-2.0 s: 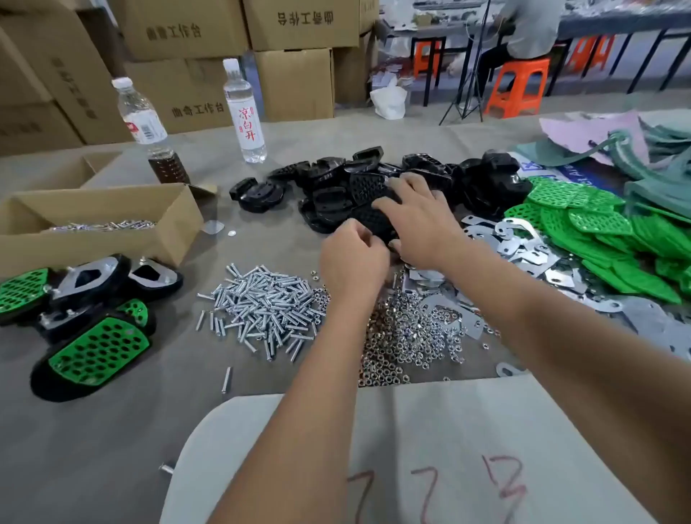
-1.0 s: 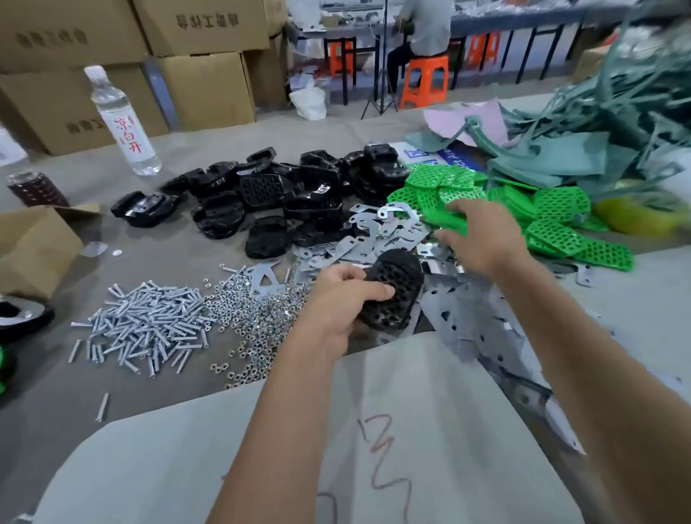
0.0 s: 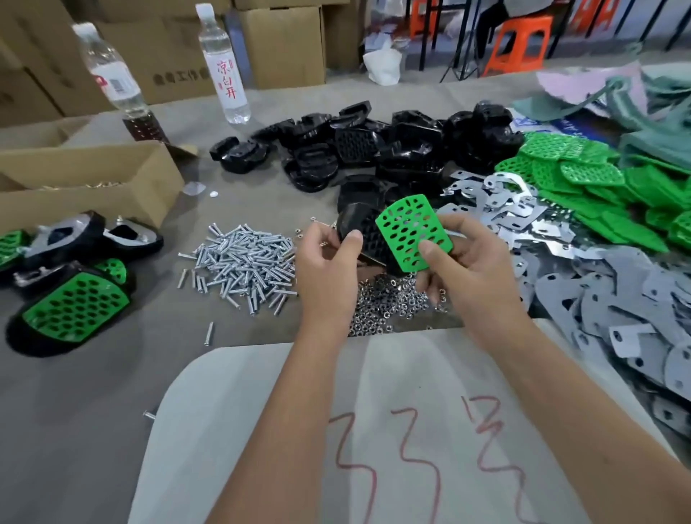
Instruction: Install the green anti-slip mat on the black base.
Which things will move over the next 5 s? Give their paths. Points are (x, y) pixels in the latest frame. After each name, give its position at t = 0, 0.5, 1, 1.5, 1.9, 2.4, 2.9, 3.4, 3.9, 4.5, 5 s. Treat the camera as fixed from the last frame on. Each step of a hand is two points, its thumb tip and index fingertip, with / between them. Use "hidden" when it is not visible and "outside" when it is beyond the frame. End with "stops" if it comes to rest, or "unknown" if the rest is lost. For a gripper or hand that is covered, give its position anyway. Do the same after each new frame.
black plastic base: (369, 236) (382, 229) (380, 231) (396, 238) (398, 241) (393, 247) (402, 243) (400, 241) (397, 241) (392, 244) (355, 235)
green perforated anti-slip mat: (413, 232) (443, 231) (419, 236) (416, 239) (413, 241) (405, 247) (413, 243) (409, 240) (405, 239) (402, 244) (368, 235)
left hand: (357, 232)/(341, 250) (372, 248)/(361, 210) (375, 240)/(366, 206) (365, 230)/(374, 207) (373, 237)/(383, 212) (392, 247)/(377, 219) (402, 246)/(385, 215) (407, 248)/(388, 228) (400, 246)/(396, 230) (379, 232)/(381, 231) (351, 220)/(348, 222)
right hand: (422, 242)/(424, 231) (441, 251)/(435, 225) (417, 239)/(419, 226) (430, 231)/(427, 209) (421, 234)/(437, 221) (408, 239)/(443, 233) (432, 239)/(415, 226) (436, 241)/(418, 231) (436, 235)/(414, 231) (433, 228)/(415, 224) (398, 225)/(383, 220)

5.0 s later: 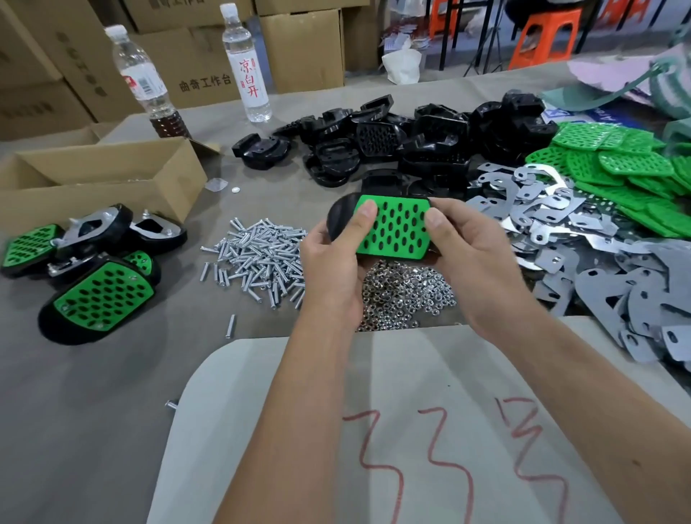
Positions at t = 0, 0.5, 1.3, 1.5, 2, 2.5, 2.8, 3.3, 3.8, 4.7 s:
black plastic base: (380, 226) (266, 231) (394, 252) (398, 257) (430, 235) stops
green perforated anti-slip mat: (393, 227) (277, 233) (396, 262) (401, 268) (431, 247) stops
silver screw: hidden hidden hidden hidden hidden (332, 246) (342, 217) (311, 232) (407, 227) hidden
left hand: (375, 211)/(372, 213) (259, 210)/(265, 209) (405, 241)/(407, 226) (410, 244)/(410, 233) (328, 236)/(316, 242) (342, 243)/(339, 238) (331, 203)/(346, 219) (336, 217)/(331, 215) (399, 229)/(403, 227) (424, 212)/(416, 212)
right hand: (425, 216)/(409, 211) (330, 269)/(329, 259) (424, 225)/(425, 228) (418, 234)/(418, 240) (444, 210)/(443, 230) (444, 211)/(446, 230) (442, 209)/(448, 230) (444, 208)/(450, 227) (441, 204)/(455, 217) (442, 205)/(446, 214)

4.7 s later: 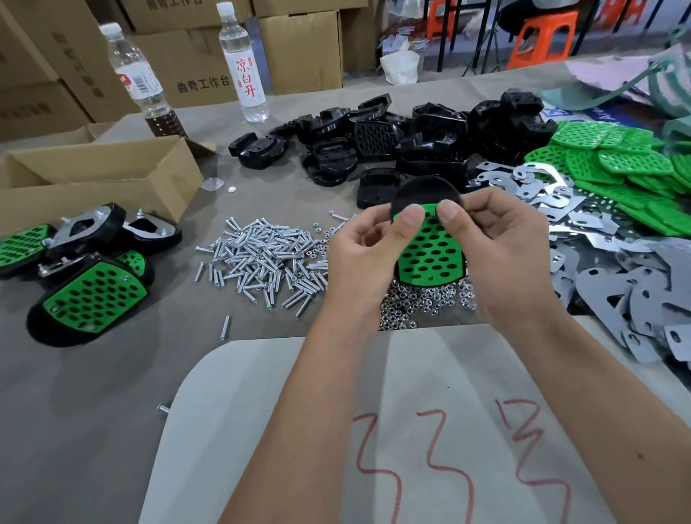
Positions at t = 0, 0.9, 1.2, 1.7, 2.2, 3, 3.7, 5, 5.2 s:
black plastic base: (429, 232) (434, 233) (440, 227) (430, 234) (325, 208) (317, 205) (317, 207) (372, 217) (370, 218)
green perforated anti-slip mat: (430, 245) (437, 247) (441, 240) (433, 247) (334, 211) (323, 207) (324, 210) (378, 224) (374, 223)
silver screw: hidden hidden hidden hidden (317, 183) (310, 183) (311, 185) (377, 198) (369, 197)
silver screw: hidden hidden hidden hidden hidden (291, 207) (294, 209) (355, 209) (347, 208)
left hand: (422, 210)/(414, 210) (418, 212)/(425, 213) (432, 222)/(432, 201) (417, 217)/(416, 222) (297, 204)/(307, 215) (330, 219)/(302, 204) (333, 224)/(302, 206) (381, 228)/(359, 205) (377, 227)/(352, 207)
right hand: (440, 203)/(444, 212) (446, 204)/(447, 217) (452, 197)/(446, 204) (442, 204)/(437, 210) (392, 244)/(393, 237) (357, 298)/(350, 289) (353, 302)/(343, 295) (417, 241)/(395, 226) (422, 229)/(427, 223)

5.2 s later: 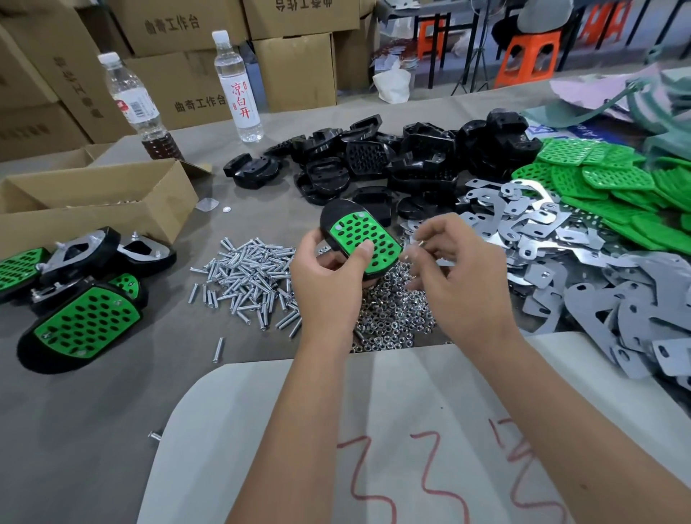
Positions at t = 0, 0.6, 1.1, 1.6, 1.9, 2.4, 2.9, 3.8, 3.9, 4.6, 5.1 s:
black plastic base: (362, 238) (370, 235) (371, 225) (382, 224) (369, 236) (366, 250) (393, 252) (573, 266) (571, 267) (421, 249) (398, 245)
green perforated anti-slip mat: (366, 242) (375, 241) (378, 230) (387, 231) (366, 243) hidden hidden hidden hidden hidden hidden
silver screw: (361, 217) (374, 214) (372, 202) (382, 202) (367, 214) (344, 234) (367, 237) (548, 247) (547, 249) (403, 234) (386, 233)
silver screw: (339, 228) (353, 222) (352, 211) (356, 222) (362, 222) (371, 221) (400, 221) (591, 250) (590, 249) (439, 226) (424, 227)
silver screw: (415, 244) (395, 260) (402, 251) (396, 259) (393, 264) (388, 271) (411, 281) (591, 309) (590, 309) (431, 290) hidden
curved metal plate: hidden hidden hidden hidden hidden hidden hidden hidden (685, 311) (464, 216) (423, 248)
left hand: (369, 246)/(344, 227) (378, 246)/(360, 221) (381, 238)/(357, 215) (388, 242)/(378, 226) (386, 225)/(386, 234) (366, 253)/(376, 234) (400, 256)/(405, 230) (578, 273)/(580, 253) (576, 274)/(583, 253) (424, 253)/(429, 233) (400, 254)/(406, 236)
right hand: (413, 248)/(417, 242) (399, 254)/(407, 261) (406, 237)/(417, 245) (401, 251)/(410, 236) (396, 270)/(399, 244) (459, 238)/(470, 226) (514, 242)/(525, 219) (643, 359)/(690, 319) (628, 319)/(688, 316) (470, 215)/(460, 228) (424, 248)/(430, 262)

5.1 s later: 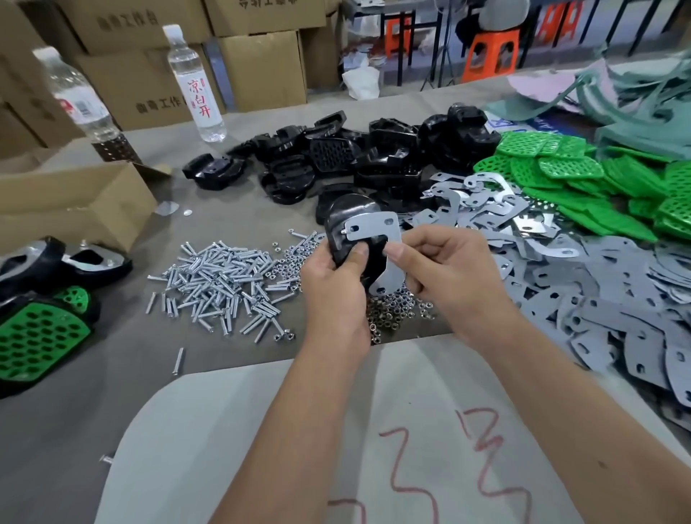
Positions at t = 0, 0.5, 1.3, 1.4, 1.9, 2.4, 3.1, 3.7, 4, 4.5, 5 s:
black plastic base: (362, 242) (362, 243) (368, 244) (370, 245) (377, 247) (377, 250) (379, 250) (383, 254) stops
silver screw: (350, 230) (351, 231) (357, 232) (357, 232) (367, 231) (365, 233) (364, 230) (369, 240) stops
silver screw: (387, 223) (386, 227) (388, 226) (389, 227) (396, 226) (394, 230) (398, 226) (403, 239) stops
curved metal plate: (385, 244) (384, 247) (387, 246) (388, 247) (395, 247) (393, 249) (395, 249) (397, 259) stops
left hand: (365, 251)/(370, 233) (367, 251)/(372, 233) (371, 252)/(371, 227) (373, 251)/(370, 221) (387, 262)/(383, 227) (390, 270)/(386, 235) (380, 252)/(384, 225) (390, 247)/(388, 230) (390, 250)/(391, 233) (388, 246)/(381, 240) (392, 247)/(381, 241)
right hand: (386, 244)/(393, 257) (384, 247)/(395, 271) (388, 246)/(398, 271) (388, 248)/(401, 274) (397, 238)/(419, 275) (393, 241)/(407, 278) (390, 244)/(387, 227) (393, 256)/(392, 244) (398, 257)/(388, 245) (394, 256)/(389, 245) (396, 258)/(406, 251)

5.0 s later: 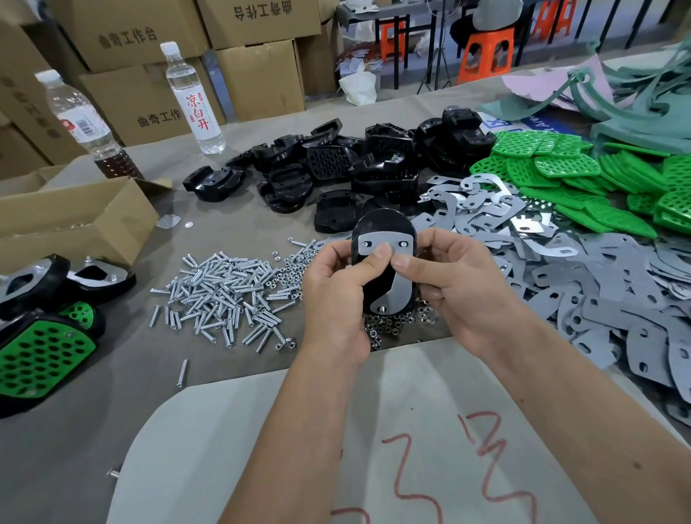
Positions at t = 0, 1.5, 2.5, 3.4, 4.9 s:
black plastic base: (385, 260) (555, 184) (399, 238) (388, 255) (383, 255)
silver screw: (367, 244) (554, 158) (384, 219) (370, 238) (362, 241)
silver screw: (403, 244) (587, 174) (417, 218) (397, 233) (395, 233)
silver screw: (381, 309) (518, 218) (397, 283) (397, 296) (389, 300)
curved metal plate: (397, 264) (563, 189) (412, 239) (402, 256) (398, 255)
curved metal plate: hidden hidden (334, 238) (375, 262) (367, 265)
left hand: (389, 253)/(377, 247) (456, 240)/(468, 237) (316, 233)/(336, 272) (386, 265)/(366, 271) (375, 265)/(351, 267)
right hand: (392, 264)/(402, 257) (557, 183)/(578, 177) (402, 238)/(406, 224) (392, 252)/(393, 239) (390, 248)/(391, 238)

